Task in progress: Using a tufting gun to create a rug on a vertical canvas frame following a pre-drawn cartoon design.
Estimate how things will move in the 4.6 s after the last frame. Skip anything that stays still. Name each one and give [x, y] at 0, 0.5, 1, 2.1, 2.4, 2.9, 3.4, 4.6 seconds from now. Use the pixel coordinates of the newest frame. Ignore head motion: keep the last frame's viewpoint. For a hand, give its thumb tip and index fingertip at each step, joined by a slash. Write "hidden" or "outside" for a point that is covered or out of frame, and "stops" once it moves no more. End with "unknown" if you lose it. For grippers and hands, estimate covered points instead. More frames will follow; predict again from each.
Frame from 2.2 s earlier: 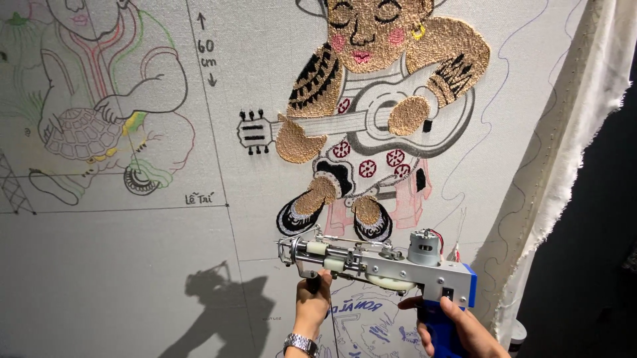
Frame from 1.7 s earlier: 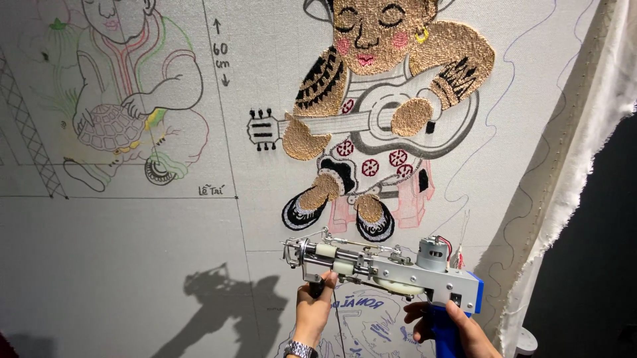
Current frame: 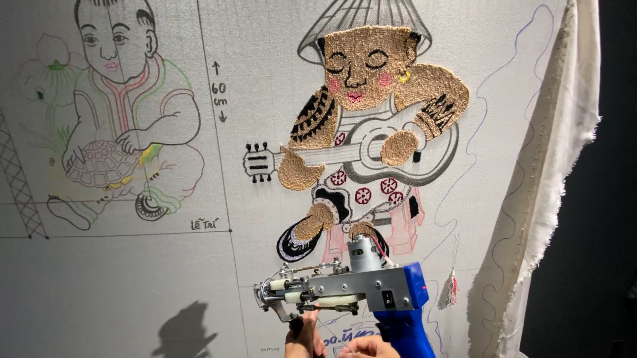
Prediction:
silver tufting gun with blue handle: [348, 288] [352, 286] [356, 284] [376, 289] [378, 290] [385, 291] [383, 292] [378, 294]

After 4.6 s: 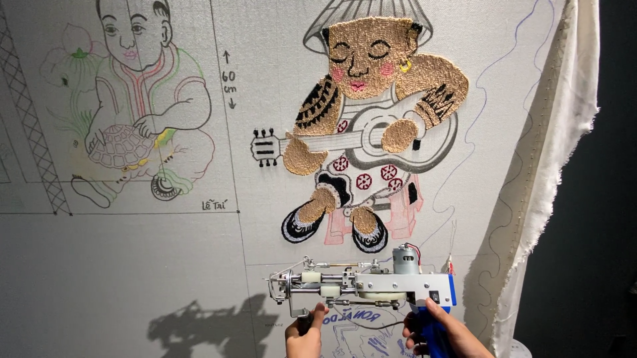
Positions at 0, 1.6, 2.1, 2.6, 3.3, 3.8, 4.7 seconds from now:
silver tufting gun with blue handle: [374, 284] hidden hidden [355, 297] [379, 308] [390, 301] [401, 309]
right hand: [429, 296]/[408, 321] [441, 313]/[431, 310] [447, 316]/[437, 308] [514, 324]/[514, 319] [435, 312]/[424, 328] [432, 314]/[430, 311] [424, 334]/[421, 329]

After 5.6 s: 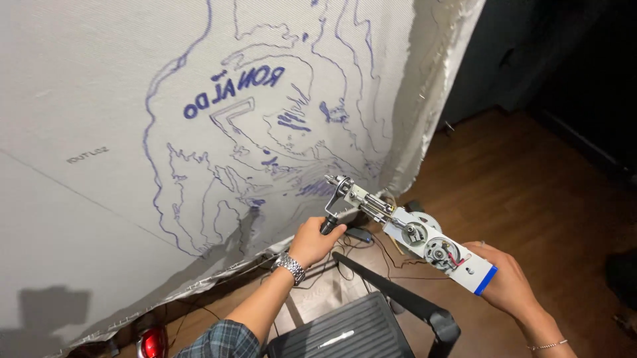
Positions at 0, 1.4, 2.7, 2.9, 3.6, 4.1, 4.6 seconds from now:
silver tufting gun with blue handle: [412, 235] [394, 331] [380, 335] [378, 334] [379, 345] [377, 357] [377, 357]
left hand: [345, 227]/[332, 235] [336, 278]/[327, 277] [334, 287]/[326, 274] [334, 286]/[326, 273] [331, 300]/[327, 280] [330, 288]/[326, 271] [388, 289]/[388, 283]
right hand: [453, 268]/[454, 251] outside/[414, 355] outside outside outside outside outside

